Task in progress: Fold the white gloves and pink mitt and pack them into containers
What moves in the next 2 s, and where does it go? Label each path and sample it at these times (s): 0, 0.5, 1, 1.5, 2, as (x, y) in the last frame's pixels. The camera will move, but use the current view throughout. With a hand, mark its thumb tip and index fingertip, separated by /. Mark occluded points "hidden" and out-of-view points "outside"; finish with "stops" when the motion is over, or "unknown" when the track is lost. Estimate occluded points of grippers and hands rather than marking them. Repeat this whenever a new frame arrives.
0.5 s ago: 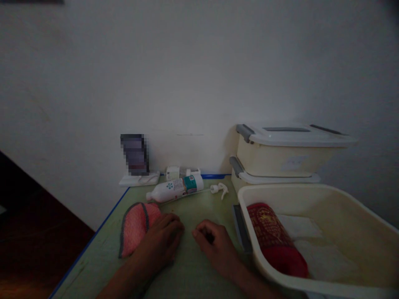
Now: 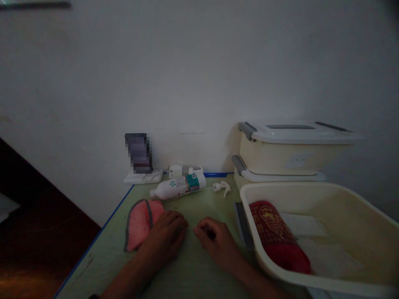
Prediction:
left hand: (184, 230)/(190, 230) (155, 207)/(158, 202) (167, 213)/(169, 209) (170, 216)/(170, 216) (192, 217)/(194, 208)
right hand: (195, 229)/(197, 238) (194, 231)/(197, 240) (194, 231)/(196, 239) (195, 231)/(195, 238) (210, 251)/(201, 218)

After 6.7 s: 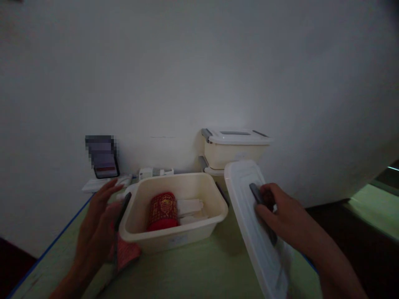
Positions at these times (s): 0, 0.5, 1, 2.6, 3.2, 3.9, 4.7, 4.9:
white lid with gray handle: (261, 220) (185, 185) (178, 166) (181, 198) (179, 201) (177, 201) stops
left hand: (119, 198)/(128, 185) (153, 174)/(160, 157) (133, 167)/(138, 152) (150, 179)/(147, 182) (149, 177)/(142, 185) (153, 175)/(155, 177) stops
right hand: (257, 202)/(257, 195) (195, 183)/(182, 171) (219, 151)/(225, 130) (206, 174)/(206, 171) (205, 178)/(205, 176) (206, 178)/(205, 181) (207, 177)/(209, 176) (190, 181)/(191, 175)

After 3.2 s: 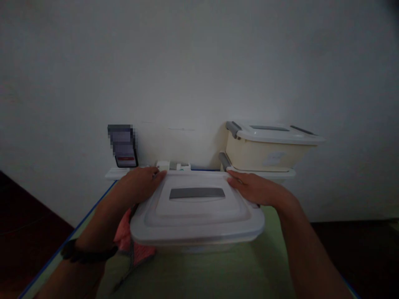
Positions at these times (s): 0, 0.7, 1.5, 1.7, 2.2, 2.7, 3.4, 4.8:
left hand: (167, 172)/(159, 179) (171, 171)/(173, 172) (171, 172)/(173, 174) (170, 172)/(173, 174) (181, 179)/(183, 169) (187, 193)/(188, 175) (194, 213)/(190, 186) (179, 192)/(173, 173)
right hand: (229, 179)/(226, 176) (229, 179)/(226, 182) (231, 179)/(232, 177) (212, 182)/(212, 174) (206, 185)/(206, 171) (205, 184)/(205, 171) (206, 184)/(205, 171) (235, 206)/(223, 196)

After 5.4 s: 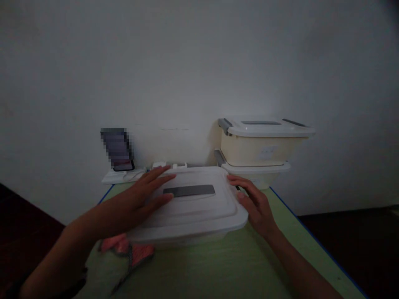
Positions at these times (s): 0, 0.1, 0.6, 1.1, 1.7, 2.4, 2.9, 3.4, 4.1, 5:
left hand: (167, 198)/(172, 175) (152, 188)/(159, 172) (147, 188)/(153, 182) (138, 190)/(151, 184) (144, 187)/(152, 178) (147, 185)/(153, 177) (163, 181)/(166, 171) (164, 185)/(168, 173) (175, 193)/(180, 187) (200, 194)/(180, 194)
right hand: (239, 193)/(231, 185) (239, 188)/(233, 184) (237, 187)/(231, 181) (237, 186)/(231, 181) (238, 190)/(230, 175) (238, 184)/(230, 177) (234, 186)/(226, 186) (234, 184)/(225, 186) (235, 187)/(230, 192) (234, 186)/(226, 192)

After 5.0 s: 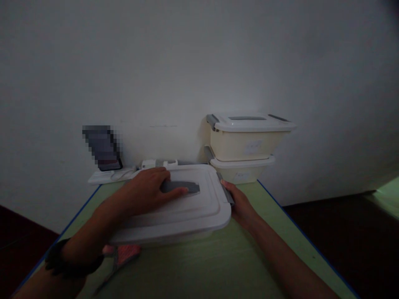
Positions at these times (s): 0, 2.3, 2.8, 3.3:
cream plastic storage bin: (171, 238) (181, 242) (194, 243) (206, 249)
white lid with gray handle: (173, 198) (181, 198) (194, 199) (205, 202)
left hand: (187, 190)/(168, 191) (135, 197)/(147, 178) unknown
right hand: (221, 181)/(214, 188) (230, 182)/(228, 194) (233, 176)/(229, 184) (242, 173)/(235, 189)

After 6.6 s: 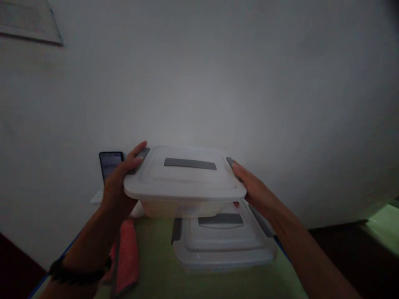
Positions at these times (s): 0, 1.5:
cream storage box with white lid: (187, 181) (130, 232)
left hand: (142, 159)/(147, 144) (109, 203)/(113, 193)
right hand: (232, 166)/(220, 163) (174, 214)/(181, 194)

